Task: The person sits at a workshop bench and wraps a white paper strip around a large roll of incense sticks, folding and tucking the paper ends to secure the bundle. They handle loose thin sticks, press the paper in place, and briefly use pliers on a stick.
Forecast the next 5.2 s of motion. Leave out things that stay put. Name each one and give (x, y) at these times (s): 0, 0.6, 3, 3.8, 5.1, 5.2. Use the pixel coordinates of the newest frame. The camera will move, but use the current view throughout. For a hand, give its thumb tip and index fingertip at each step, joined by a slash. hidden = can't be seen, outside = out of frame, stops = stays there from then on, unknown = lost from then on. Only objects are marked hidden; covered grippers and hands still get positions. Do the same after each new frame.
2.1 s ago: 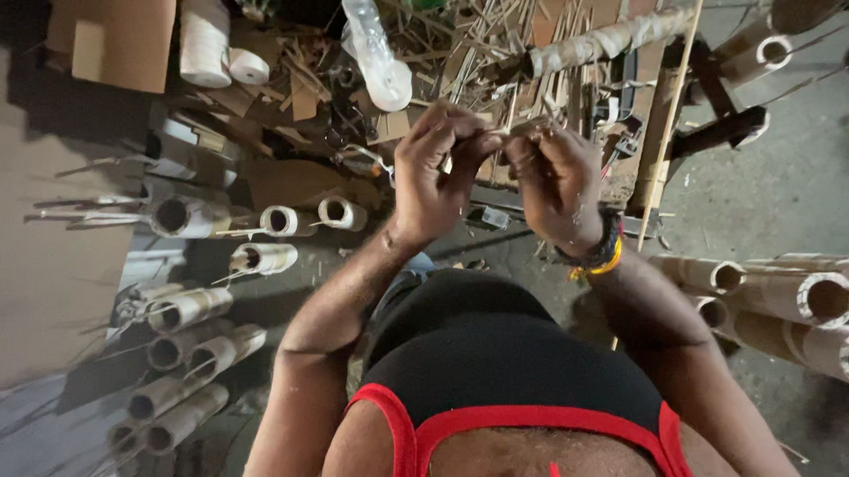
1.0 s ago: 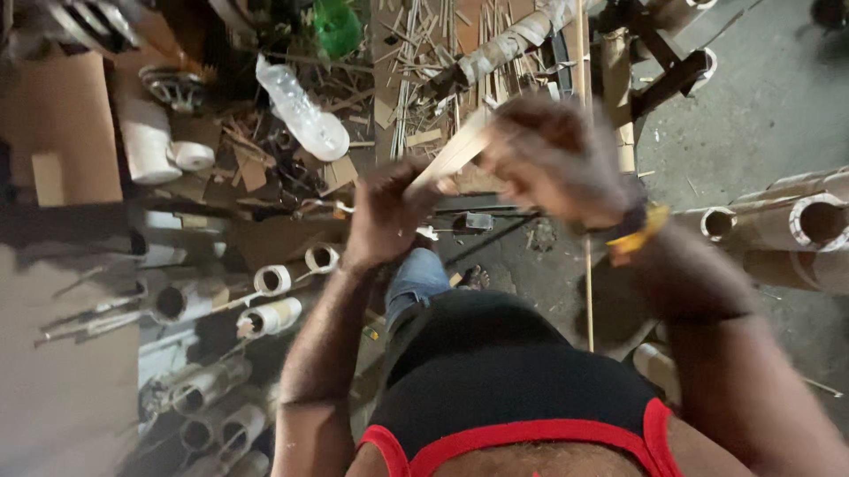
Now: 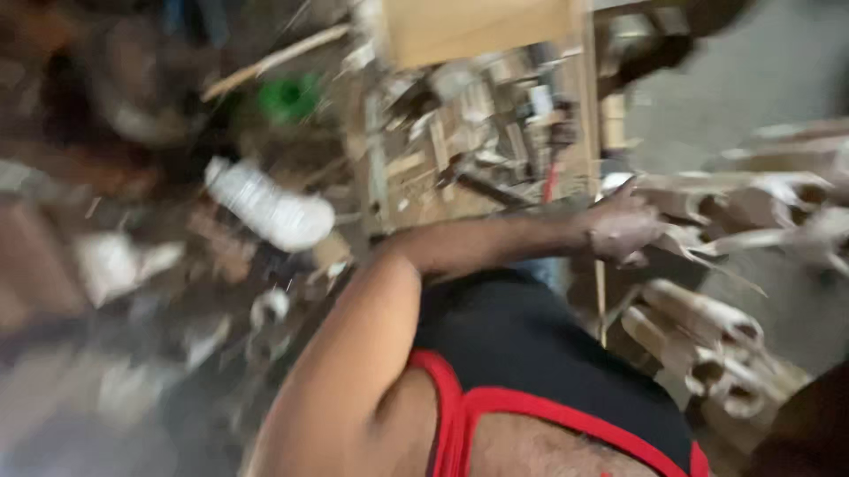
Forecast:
white paper tape strip: (703, 244) (561, 116) (440, 14) (760, 36) outside (584, 2)
left hand: (649, 239)/(684, 231) (562, 102)/(574, 100) (330, 10)/(317, 21) outside outside outside
right hand: (725, 203)/(727, 208) (583, 109)/(577, 118) (567, 6)/(566, 28) outside outside/(590, 9) outside/(610, 8)

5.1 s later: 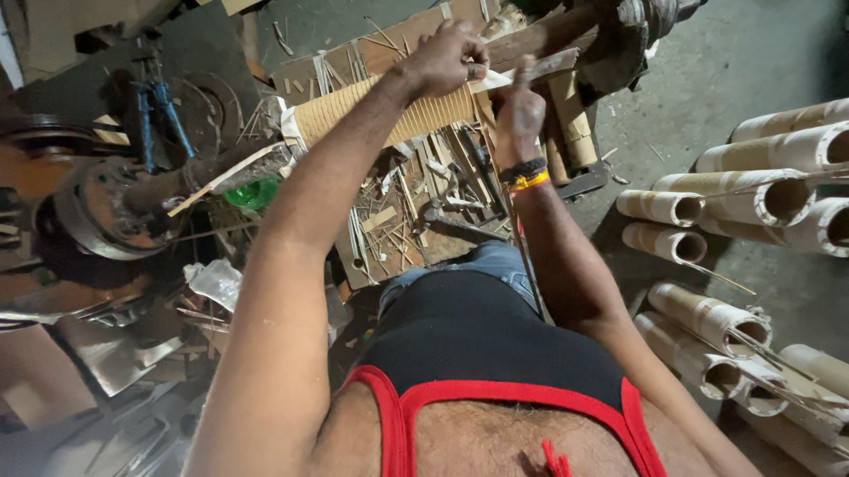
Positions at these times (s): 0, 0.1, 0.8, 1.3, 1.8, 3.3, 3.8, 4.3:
white paper tape strip: (488, 82) (496, 83) (480, 89) (483, 93) (482, 95) (439, 156) (436, 167) (457, 166)
long thin tan stick: (512, 205) (512, 205) (512, 205) (512, 205) (512, 205) (504, 188) (511, 193) (515, 202)
left hand: (489, 75)/(480, 75) (489, 74)/(481, 76) (496, 81)/(488, 74) (499, 83)/(493, 79) (474, 139)/(463, 127) (411, 180)/(405, 196) (402, 201)/(393, 221) (447, 209)/(440, 234)
right hand: (529, 46)/(501, 90) (529, 65)/(519, 87) (481, 93)/(480, 80) (479, 90)/(479, 95) (484, 89)/(477, 105) (489, 101)/(491, 109) (488, 101)/(489, 104) (486, 102)/(484, 102)

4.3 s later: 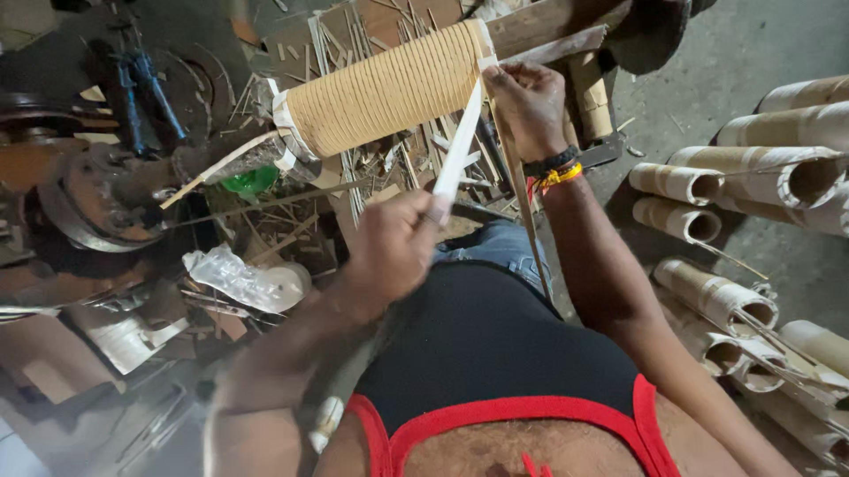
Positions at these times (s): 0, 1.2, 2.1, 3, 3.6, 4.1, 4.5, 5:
white paper tape strip: (459, 148) (578, 210) (438, 192) (503, 207) (577, 169) (581, 253) (478, 174) (448, 205)
long thin tan stick: (521, 192) (511, 189) (520, 197) (522, 211) (519, 212) (523, 242) (523, 214) (525, 224)
left hand: (447, 202)/(440, 227) (485, 89)/(491, 97) (426, 201)/(426, 213) (522, 280)/(509, 292) (660, 241)/(651, 236) (566, 150)/(537, 157) (505, 144)/(502, 143) (443, 211)/(436, 227)
right hand: (492, 72)/(490, 71) (494, 92)/(468, 104) (747, 146)/(741, 148) (503, 127)/(499, 116) (482, 147)/(491, 137) (504, 122)/(489, 133) (473, 173)/(451, 196) (661, 192)/(658, 177)

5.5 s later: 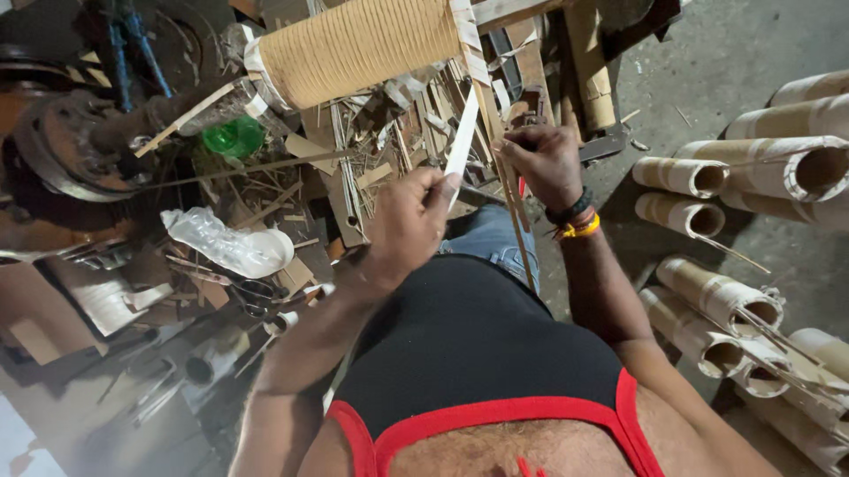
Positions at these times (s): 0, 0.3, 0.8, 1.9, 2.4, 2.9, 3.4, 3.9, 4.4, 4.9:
white paper tape strip: (460, 148) (479, 150) (520, 155) (572, 123) (623, 140) (445, 211) (479, 260) (473, 158) (485, 139) (483, 148)
long thin tan stick: (509, 192) (507, 191) (511, 163) (505, 187) (504, 191) (526, 224) (538, 261) (541, 258) (528, 222) (522, 215)
left hand: (454, 180)/(448, 198) (488, 188)/(483, 205) (545, 220)/(532, 225) (487, 92)/(487, 83) (480, 98)/(475, 85) (499, 85)/(493, 91) (507, 110)/(503, 119) (485, 127)/(482, 147) (486, 131)/(487, 119) (489, 142)/(485, 144)
right hand: (501, 143)/(501, 145) (513, 150)/(504, 134) (488, 124)/(498, 111) (579, 100)/(560, 95) (656, 115)/(637, 118) (424, 290)/(407, 260) (465, 329)/(486, 286) (525, 309)/(527, 318) (513, 88)/(503, 101) (500, 92)/(493, 106)

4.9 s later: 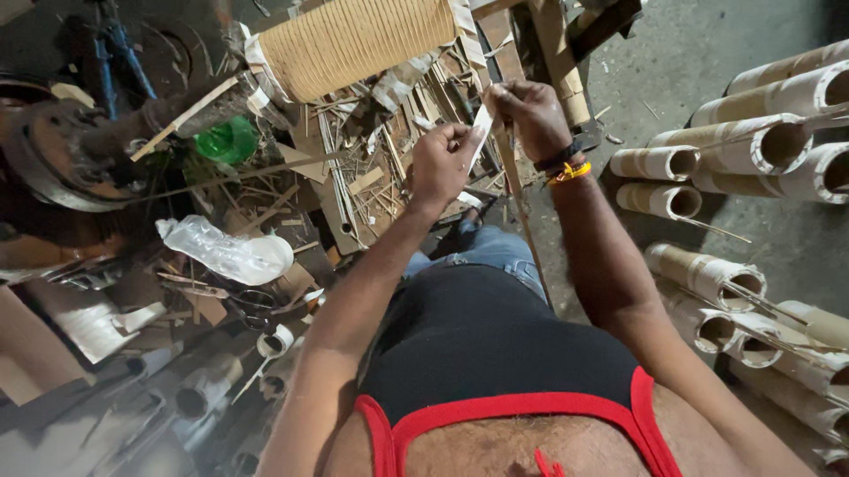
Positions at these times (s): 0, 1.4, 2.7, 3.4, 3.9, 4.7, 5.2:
white paper tape strip: (478, 135) (469, 132) (480, 165) (482, 133) (461, 179) (467, 170) (532, 196)
long thin tan stick: (519, 199) (518, 192) (518, 210) (521, 210) (527, 218) (528, 218) (515, 205)
left hand: (483, 129)/(478, 132) (474, 130)/(479, 140) (486, 141)/(489, 133) (485, 140)/(492, 136) (456, 207)/(450, 191) (470, 184)/(464, 195) (562, 246)/(545, 252)
right hand: (490, 79)/(485, 94) (486, 85)/(485, 94) (475, 190)/(479, 173) (501, 123)/(494, 119) (491, 133)/(493, 133) (498, 135)/(494, 128) (499, 149)/(492, 138)

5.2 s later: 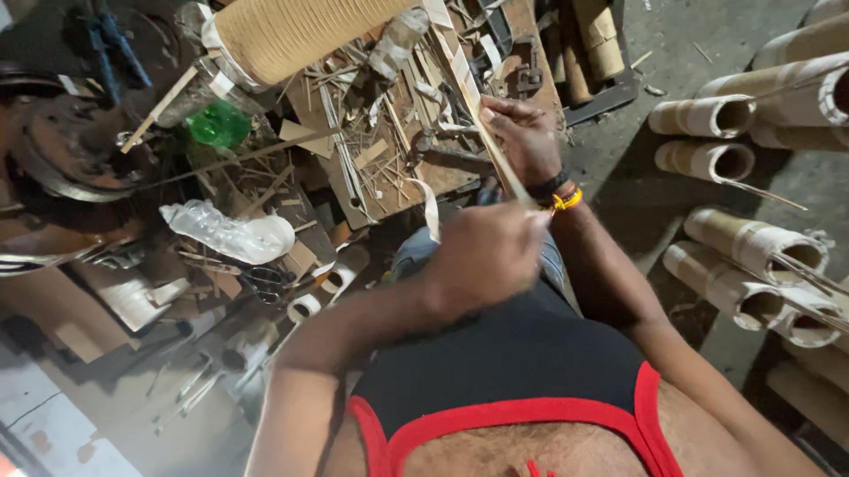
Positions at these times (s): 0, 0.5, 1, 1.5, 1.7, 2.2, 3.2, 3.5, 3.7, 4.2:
white paper tape strip: (507, 172) (611, 132) (519, 166) (455, 177) (462, 185) (461, 183) (605, 143) (469, 194) (471, 189) (474, 196)
long thin tan stick: (504, 179) (499, 173) (518, 192) (509, 236) (509, 236) (527, 229) (513, 213) (514, 217) (518, 221) (527, 236)
left hand: (538, 228)/(523, 234) (666, 178)/(644, 161) (485, 131)/(489, 131) (456, 176)/(449, 190) (454, 209)/(445, 227) (456, 212)/(453, 225) (524, 143)/(507, 135) (490, 151)/(491, 154) (481, 168)/(479, 177) (474, 222)/(465, 239)
right hand: (491, 115)/(485, 103) (498, 116)/(478, 118) (474, 147)/(455, 179) (673, 173)/(668, 173) (633, 159)/(623, 144) (508, 113)/(505, 112) (497, 125)/(475, 142) (469, 188)/(457, 214) (500, 195)/(484, 201) (518, 152)/(512, 143)

